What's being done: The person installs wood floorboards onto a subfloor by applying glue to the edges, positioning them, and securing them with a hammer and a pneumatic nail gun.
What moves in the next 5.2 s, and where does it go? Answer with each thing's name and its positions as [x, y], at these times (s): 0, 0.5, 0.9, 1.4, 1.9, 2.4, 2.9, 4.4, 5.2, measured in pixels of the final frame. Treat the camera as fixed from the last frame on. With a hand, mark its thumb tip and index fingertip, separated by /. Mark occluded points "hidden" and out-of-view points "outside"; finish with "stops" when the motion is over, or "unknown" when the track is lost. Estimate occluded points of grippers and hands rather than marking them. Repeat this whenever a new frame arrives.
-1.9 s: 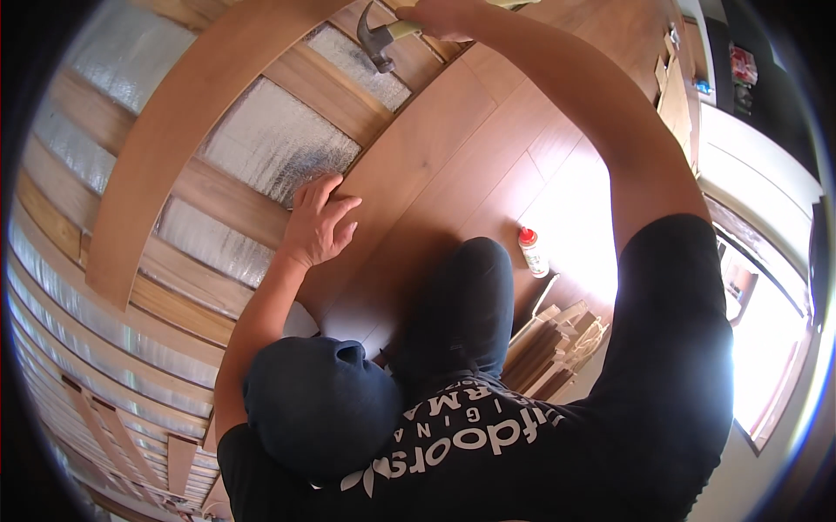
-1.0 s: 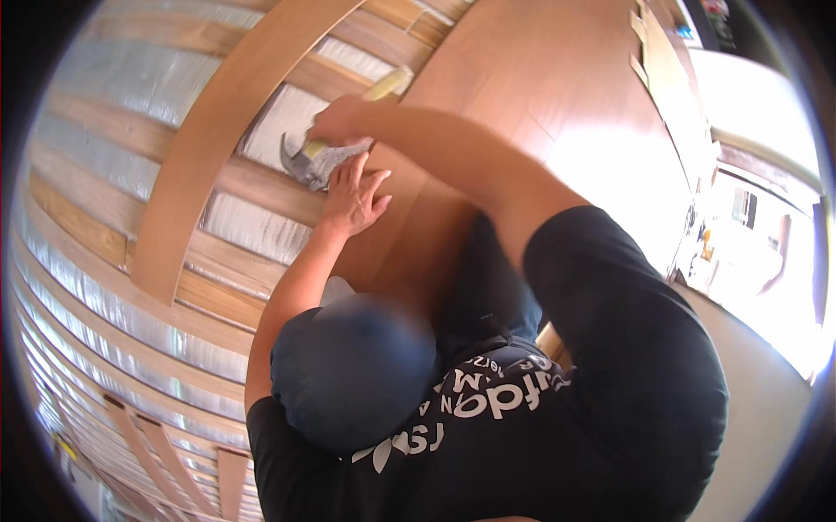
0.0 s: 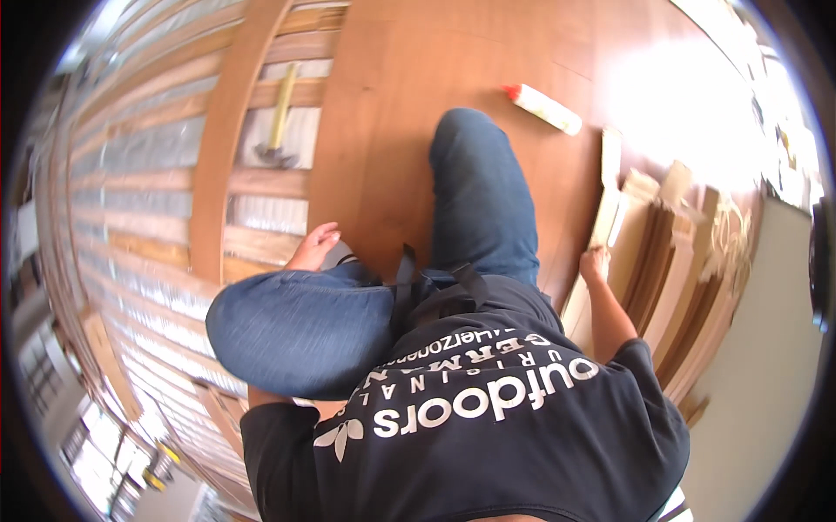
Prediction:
left hand: [337, 236]/[335, 225] [361, 308]/[356, 301] [462, 337]/[455, 333] [504, 321]/[497, 317] [528, 363]/[529, 361] [560, 358]/[568, 365] [477, 397]/[478, 396] [358, 422]/[357, 433] [465, 416]/[475, 422]
right hand: [585, 255]/[590, 251] [536, 130]/[541, 137] [306, 182]/[306, 175] [338, 221]/[336, 218] [328, 197]/[327, 191] [342, 216]/[342, 215] [332, 198]/[333, 195] [362, 206]/[364, 201] [318, 218]/[320, 214]

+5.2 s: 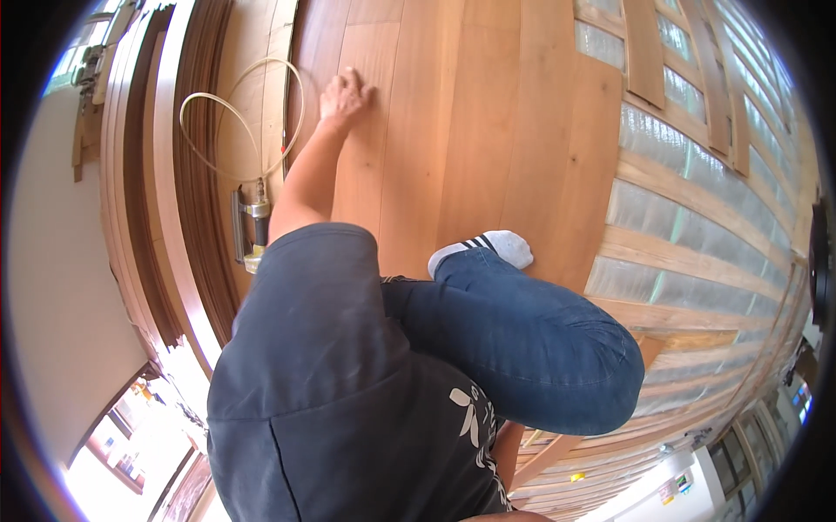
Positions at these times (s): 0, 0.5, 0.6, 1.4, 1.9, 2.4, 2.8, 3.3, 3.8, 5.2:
yellow-green pneumatic nail gun: [253, 231] [253, 231] [253, 229] [249, 213] [278, 268] [638, 343] [560, 499] [545, 467] [552, 427] [520, 463]
left hand: [371, 87]/[350, 71] [341, 108]/[322, 79] [363, 148]/[362, 125] [263, 228]/[262, 224] [255, 239]/[257, 224] [579, 279]/[604, 272] [559, 440]/[564, 456] [507, 387]/[512, 379] [503, 391]/[502, 383] [487, 434]/[489, 423]
right hand: [531, 389]/[529, 387] [518, 367]/[517, 364] [525, 378]/[525, 376] [510, 357]/[513, 352] [514, 371]/[517, 368] [549, 397]/[554, 387] [557, 460]/[561, 452] [525, 468]/[526, 462] [528, 432]/[530, 418] [506, 467]/[508, 457]

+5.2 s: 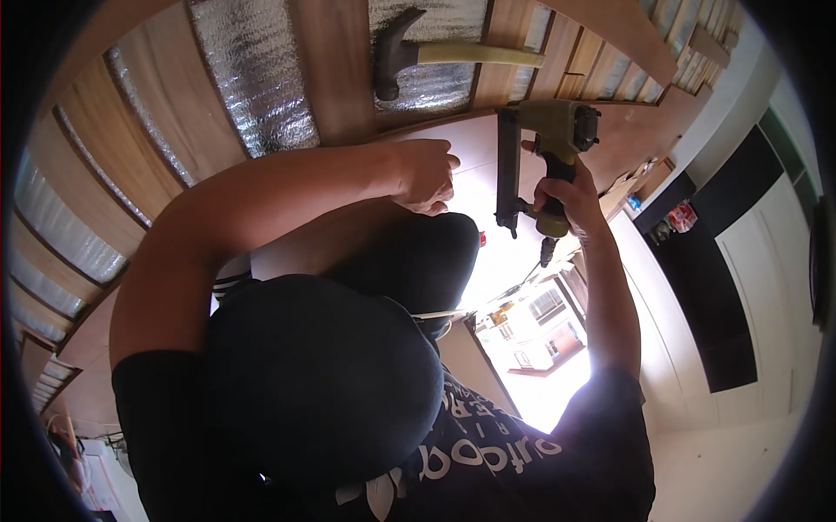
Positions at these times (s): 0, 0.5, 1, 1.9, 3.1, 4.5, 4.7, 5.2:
yellow-green pneumatic nail gun: [550, 159] [542, 144] [554, 141] [584, 135] [600, 138] [242, 266] [187, 284] [145, 298]
left hand: [441, 211]/[421, 199] [438, 192]/[418, 183] [436, 190]/[415, 182] [433, 188]/[413, 181] [430, 189]/[412, 181] [85, 281]/[89, 284] [93, 269]/[95, 272] [92, 270]/[93, 274]
right hand: [544, 187]/[536, 151] [542, 177]/[527, 145] [558, 168]/[543, 138] [585, 154]/[571, 132] [601, 149]/[592, 127] [258, 310]/[249, 262] [204, 328]/[187, 272] [160, 337]/[145, 289]

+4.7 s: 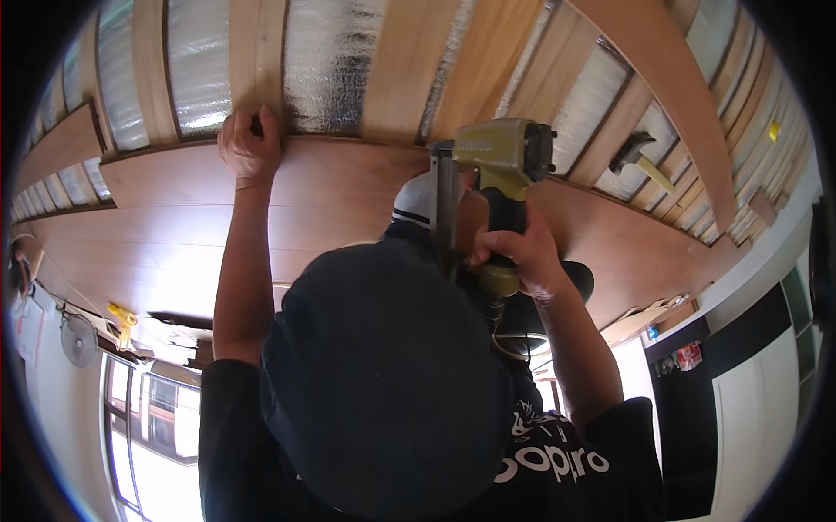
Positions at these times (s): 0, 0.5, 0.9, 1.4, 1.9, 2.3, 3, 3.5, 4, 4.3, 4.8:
yellow-green pneumatic nail gun: [491, 193] [420, 170] [417, 179] [437, 182] [522, 194] [489, 194] [529, 206] [513, 202] [545, 209] [543, 203] [551, 211]
right hand: [490, 236]/[478, 184] [413, 215]/[406, 164] [405, 224]/[401, 176] [424, 225]/[423, 186] [500, 235]/[505, 186] [476, 231]/[473, 188] [512, 241]/[510, 201] [503, 236]/[502, 199] [531, 240]/[531, 200] [530, 237]/[528, 200] [538, 241]/[540, 206]

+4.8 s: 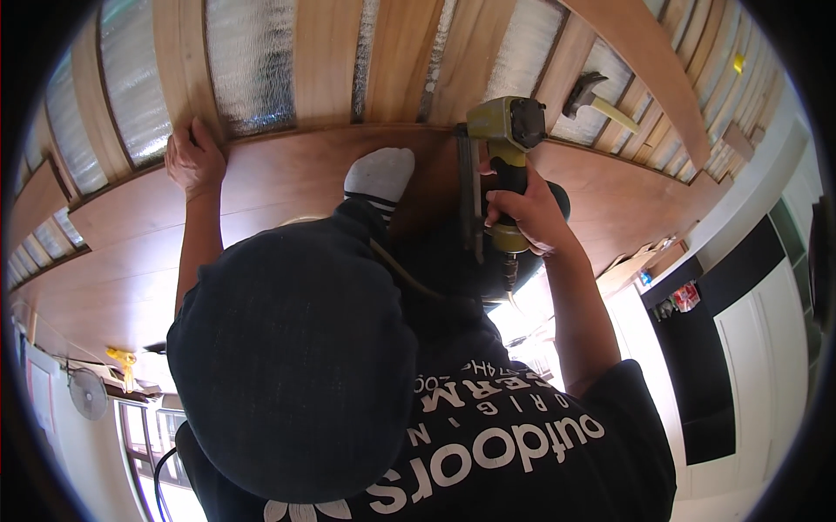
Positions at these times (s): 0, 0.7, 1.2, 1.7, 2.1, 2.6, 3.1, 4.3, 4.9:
yellow-green pneumatic nail gun: [500, 164] [573, 202] [517, 161] [487, 146] [497, 127] [155, 193] [53, 208] [40, 204] [47, 300]
left hand: [199, 119]/[193, 120] [212, 113]/[209, 120] [227, 231]/[203, 220] [150, 261]/[140, 251] [65, 210]/[66, 203] [38, 187]/[39, 168] [105, 213]/[100, 208] [112, 208]/[112, 208] [105, 208]/[114, 202]
right hand: [492, 197]/[489, 162] [578, 222]/[578, 194] [545, 164]/[538, 167] [525, 140]/[518, 144] [516, 115]/[511, 123] [177, 227]/[189, 220] [65, 231]/[64, 210] [47, 213]/[45, 196] [55, 316]/[49, 287]

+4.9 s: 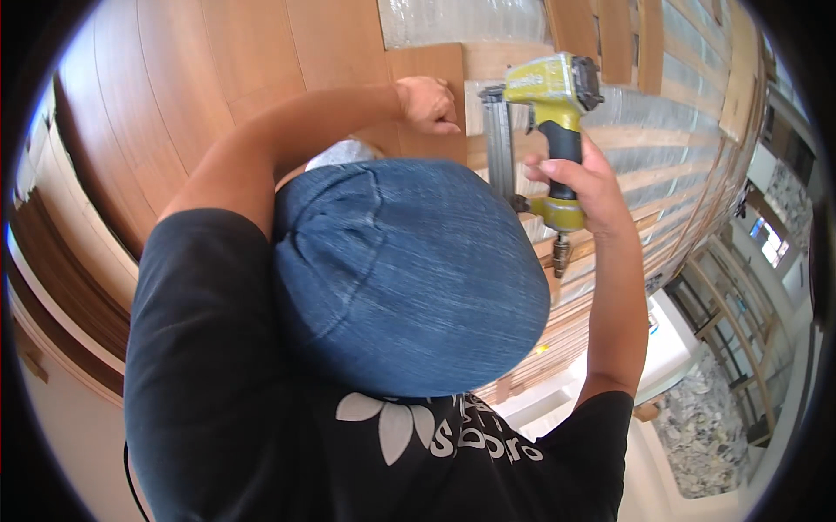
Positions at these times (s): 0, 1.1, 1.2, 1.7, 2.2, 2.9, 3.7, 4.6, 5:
yellow-green pneumatic nail gun: [547, 133] [460, 55] [460, 56] [499, 55] [546, 98] [507, 94] [521, 202] [499, 196] [497, 210]
left hand: [451, 130]/[434, 124] [484, 149]/[488, 146] [478, 149]/[483, 144] [457, 157]/[440, 153] [452, 148]/[438, 145] [424, 138]/[421, 125] [444, 118]/[424, 113] [476, 126]/[462, 121] [474, 124]/[460, 119]
right hand: [544, 158]/[540, 130] [460, 82]/[449, 64] [462, 83]/[451, 66] [502, 77]/[484, 61] [553, 102]/[542, 88] [513, 92]/[496, 84] [517, 208]/[511, 195] [496, 203]/[485, 188] [494, 218]/[484, 203]

